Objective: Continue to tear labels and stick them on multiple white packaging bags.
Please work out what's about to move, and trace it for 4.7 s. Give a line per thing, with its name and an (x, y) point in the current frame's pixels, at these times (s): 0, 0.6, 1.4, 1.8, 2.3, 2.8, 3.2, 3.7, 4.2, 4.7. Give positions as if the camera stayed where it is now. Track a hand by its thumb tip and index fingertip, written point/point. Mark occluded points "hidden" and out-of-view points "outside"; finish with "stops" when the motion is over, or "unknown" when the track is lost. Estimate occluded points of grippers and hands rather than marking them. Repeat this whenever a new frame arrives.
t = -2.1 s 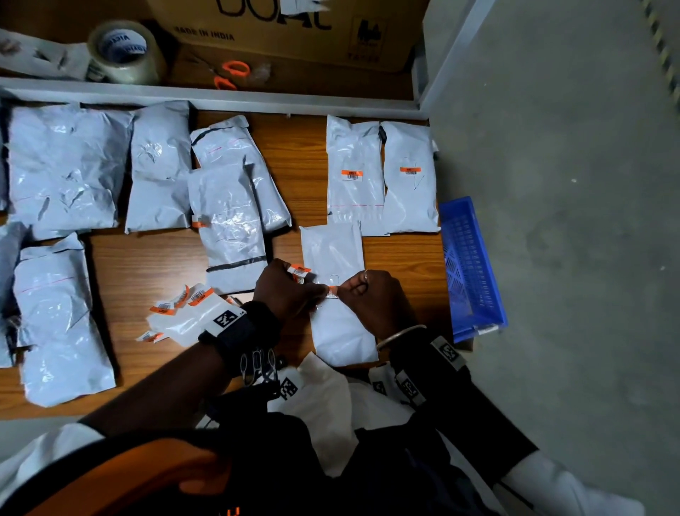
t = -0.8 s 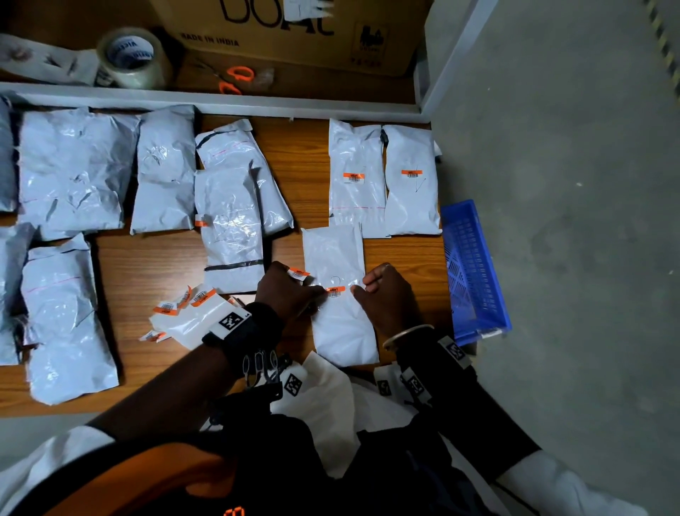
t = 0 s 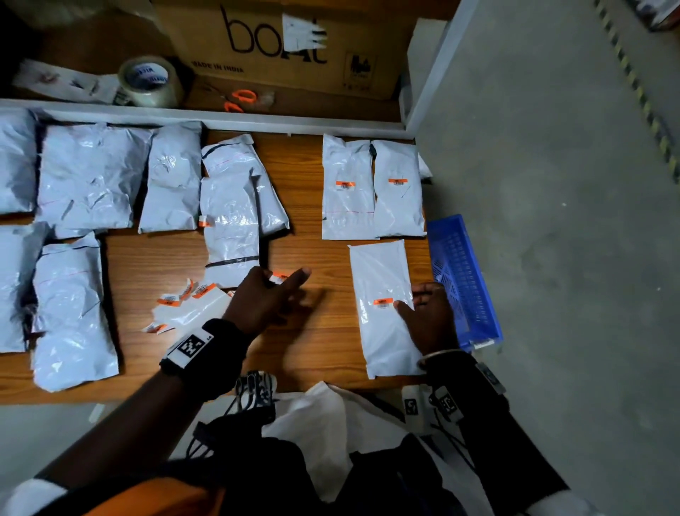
white bag with black stripe: (231, 227) (231, 227) (268, 235) (314, 311) (307, 315) stops
orange barcode label: (206, 223) (206, 223) (240, 235) (292, 304) (290, 308) (294, 310) (303, 306) (307, 327) (303, 316) (302, 321)
orange barcode label: (279, 278) (219, 324) (201, 318) (239, 305) (267, 314) (265, 308) (266, 309) (266, 300) (263, 302) (256, 304)
left hand: (309, 266)/(292, 286) (220, 325)/(205, 336) (196, 314)/(189, 321) (263, 323)/(240, 310) (299, 328)/(278, 331) (290, 322)/(268, 315) (287, 327)/(265, 312) (299, 323)/(272, 307) (296, 322)/(275, 318) (292, 322)/(273, 324)
right hand: (396, 303)/(415, 292) (325, 292)/(329, 289) (284, 258)/(296, 246) (331, 327)/(343, 318) (286, 307)/(298, 305) (305, 307)/(305, 310) (312, 301)/(312, 302) (317, 320)/(315, 319) (316, 306)/(329, 293) (307, 313)/(310, 302)

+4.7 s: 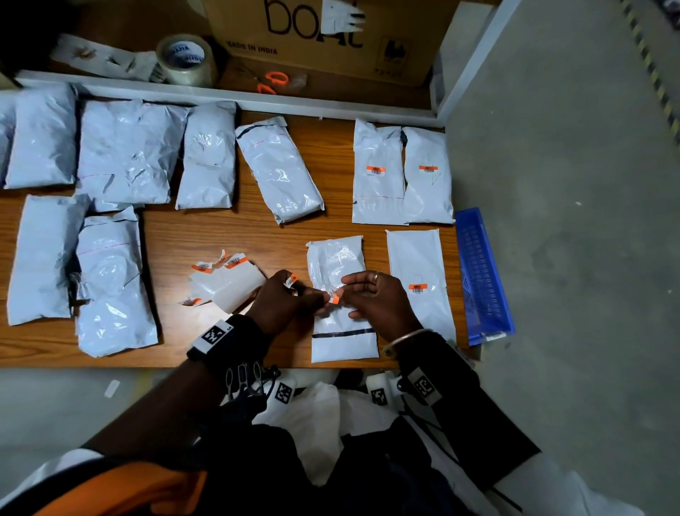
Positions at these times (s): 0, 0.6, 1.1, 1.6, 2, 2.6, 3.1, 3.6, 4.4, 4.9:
white bag with black stripe: (340, 298) (340, 298) (340, 298) (340, 298) (338, 297) (338, 297) (316, 289) (344, 268) (343, 258) (343, 258)
white bag with dark slit flap: (279, 170) (279, 170) (279, 170) (279, 170) (279, 170) (279, 170) (279, 170) (279, 170) (296, 212) (294, 289)
orange barcode label: (335, 299) (329, 303) (339, 293) (339, 297) (337, 298) (342, 295) (323, 295) hidden hidden (360, 272)
orange barcode label: (291, 281) (295, 279) (298, 276) (307, 278) (307, 280) (303, 280) hidden hidden hidden (276, 303)
left hand: (326, 299)/(306, 301) (325, 303)/(302, 291) (324, 301)/(303, 287) (330, 303)/(311, 285) (333, 305)/(310, 288) (335, 279)/(306, 288) (233, 282)/(220, 305) (202, 251)/(189, 264) (218, 250)/(206, 263) (278, 310)/(277, 300)
right hand: (342, 291)/(344, 282) (335, 297)/(336, 283) (348, 293)/(351, 292) (349, 296)/(349, 298) (340, 296)/(354, 296) (345, 303)/(356, 289) (309, 299)/(321, 261) (340, 264)/(364, 239) (299, 225)/(319, 200) (311, 300)/(322, 298)

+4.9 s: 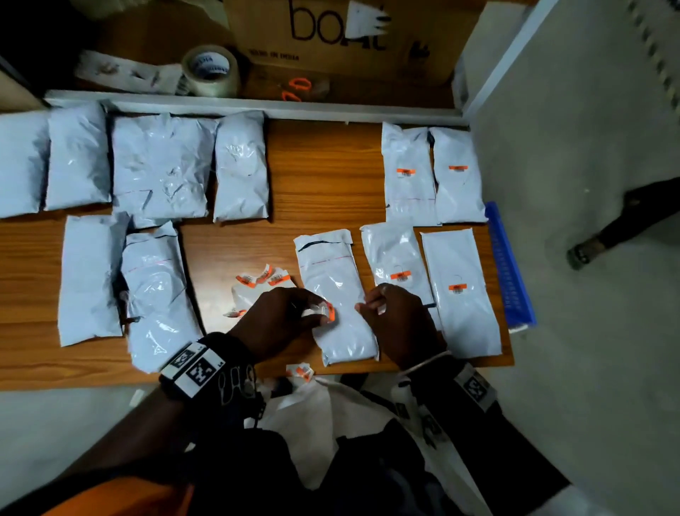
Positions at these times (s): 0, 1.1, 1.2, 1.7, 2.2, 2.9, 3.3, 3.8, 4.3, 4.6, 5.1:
white bag with dark slit flap: (336, 296) (335, 294) (335, 294) (335, 294) (335, 294) (338, 290) (338, 289) (324, 272) (320, 254) (323, 251) (341, 175)
orange barcode label: (327, 312) (328, 296) (331, 292) (329, 291) (334, 292) (335, 293) (336, 289) (323, 271) (317, 252) (322, 251) (339, 175)
left hand: (331, 319)/(327, 309) (323, 304)/(317, 315) (325, 300)/(319, 312) (322, 299)/(319, 308) (324, 291)/(318, 304) (331, 293)/(320, 303) (331, 291)/(321, 303) (306, 280)/(311, 284) (314, 253)/(300, 263) (310, 269)/(299, 261) (287, 254)/(284, 247)
right hand: (358, 306)/(368, 304) (341, 294)/(341, 293) (340, 290)/(342, 288) (339, 287)/(343, 290) (341, 288)/(345, 290) (345, 288)/(349, 293) (341, 289)/(364, 287) (338, 300)/(329, 274) (336, 272)/(335, 249) (333, 272)/(337, 245) (356, 192)/(353, 176)

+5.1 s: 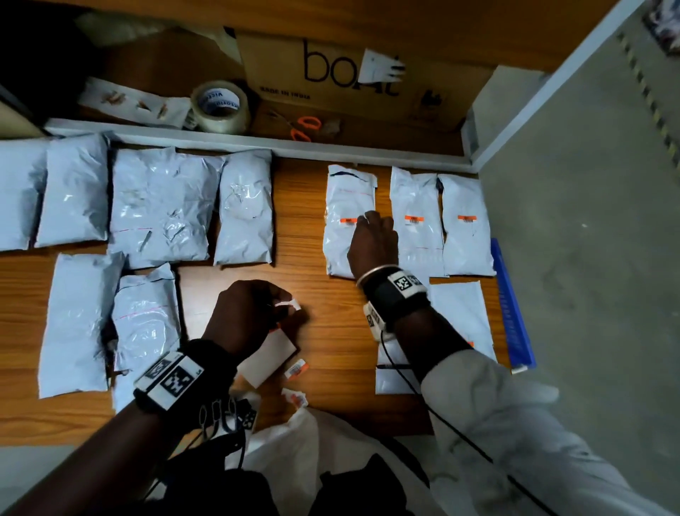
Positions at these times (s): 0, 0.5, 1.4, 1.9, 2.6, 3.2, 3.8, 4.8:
plump white packaging bag: (244, 209) (244, 209) (274, 217) (342, 334) (343, 337) stops
orange barcode label: (289, 304) (210, 349) (156, 324) (246, 345) (347, 348) (341, 334) stops
left hand: (290, 310)/(288, 302) (221, 349)/(217, 353) (160, 344)/(141, 330) (253, 361)/(241, 352) (319, 375)/(350, 348) (336, 345)/(330, 348) (330, 332)/(325, 338) (316, 306)/(304, 312)
right hand: (364, 241)/(362, 223) (287, 324)/(288, 320) (286, 230)/(304, 205) (347, 359)/(371, 339) (352, 351)/(353, 351) (347, 338)/(351, 335) (349, 327)/(349, 326) (358, 339)/(363, 333)

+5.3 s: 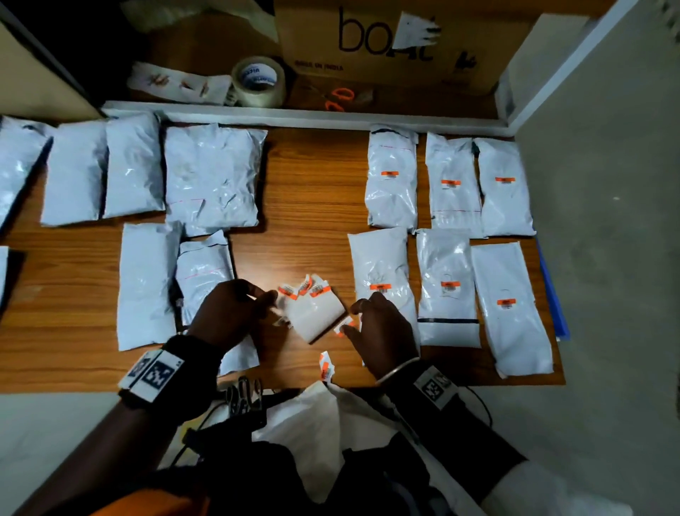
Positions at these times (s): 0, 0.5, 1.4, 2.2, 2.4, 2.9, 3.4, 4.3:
glossy torn white packaging bag: (209, 287) (209, 287) (209, 287) (209, 287) (210, 307) (227, 312) stops
curled strip of orange labels: (311, 309) (311, 309) (316, 309) (328, 251) stops
orange barcode label: (344, 326) (339, 331) (339, 293) (347, 237) (332, 243) (229, 304) (222, 309) (221, 312)
left hand: (276, 294)/(264, 303) (268, 290)/(261, 299) (284, 299)/(282, 298) (244, 319)/(237, 334) (192, 299)/(186, 313) (214, 306)/(197, 299) (211, 308)/(203, 295) (220, 306)/(197, 296)
right hand: (342, 326)/(351, 312) (349, 324)/(353, 328) (328, 304)/(346, 287) (343, 248)/(351, 225) (329, 252)/(337, 234) (237, 299)/(241, 300) (224, 306)/(232, 310) (226, 306)/(253, 301)

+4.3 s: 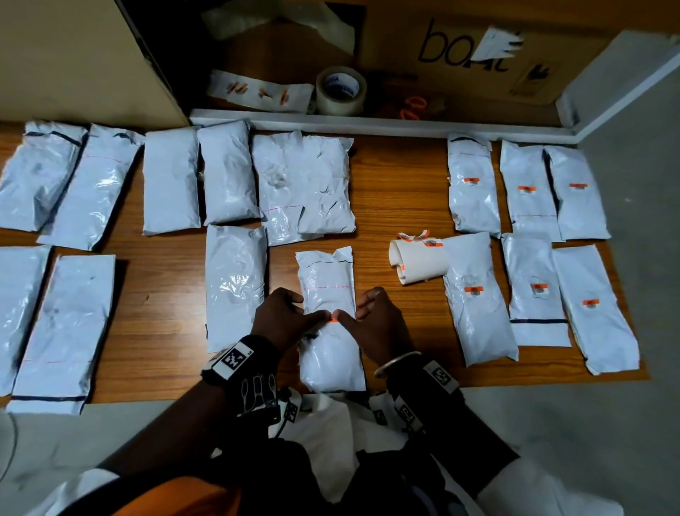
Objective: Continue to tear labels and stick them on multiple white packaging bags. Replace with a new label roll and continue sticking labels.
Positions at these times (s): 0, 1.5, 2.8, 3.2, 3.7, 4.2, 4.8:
glossy torn white packaging bag: (329, 319) (426, 182) (431, 188) stops
wrinkled white packaging bag: (326, 185) (328, 155) (339, 282) (344, 278) stops
orange barcode label: (333, 317) (429, 178) (431, 185) stops
torn orange and white label piece: (435, 363) (435, 363) (435, 363) (435, 363) (435, 363) (418, 349) (397, 333)
left hand: (327, 312)/(300, 302) (392, 171)/(396, 160) (329, 296)/(317, 305) (313, 320)/(309, 328) (298, 335)/(299, 341) (301, 324)/(305, 331) (338, 303)/(332, 308)
right hand: (336, 311)/(360, 306) (449, 176)/(447, 169) (369, 315)/(378, 317) (330, 388)/(321, 367) (362, 375)/(339, 377) (354, 391)/(352, 387) (395, 317)/(394, 319)

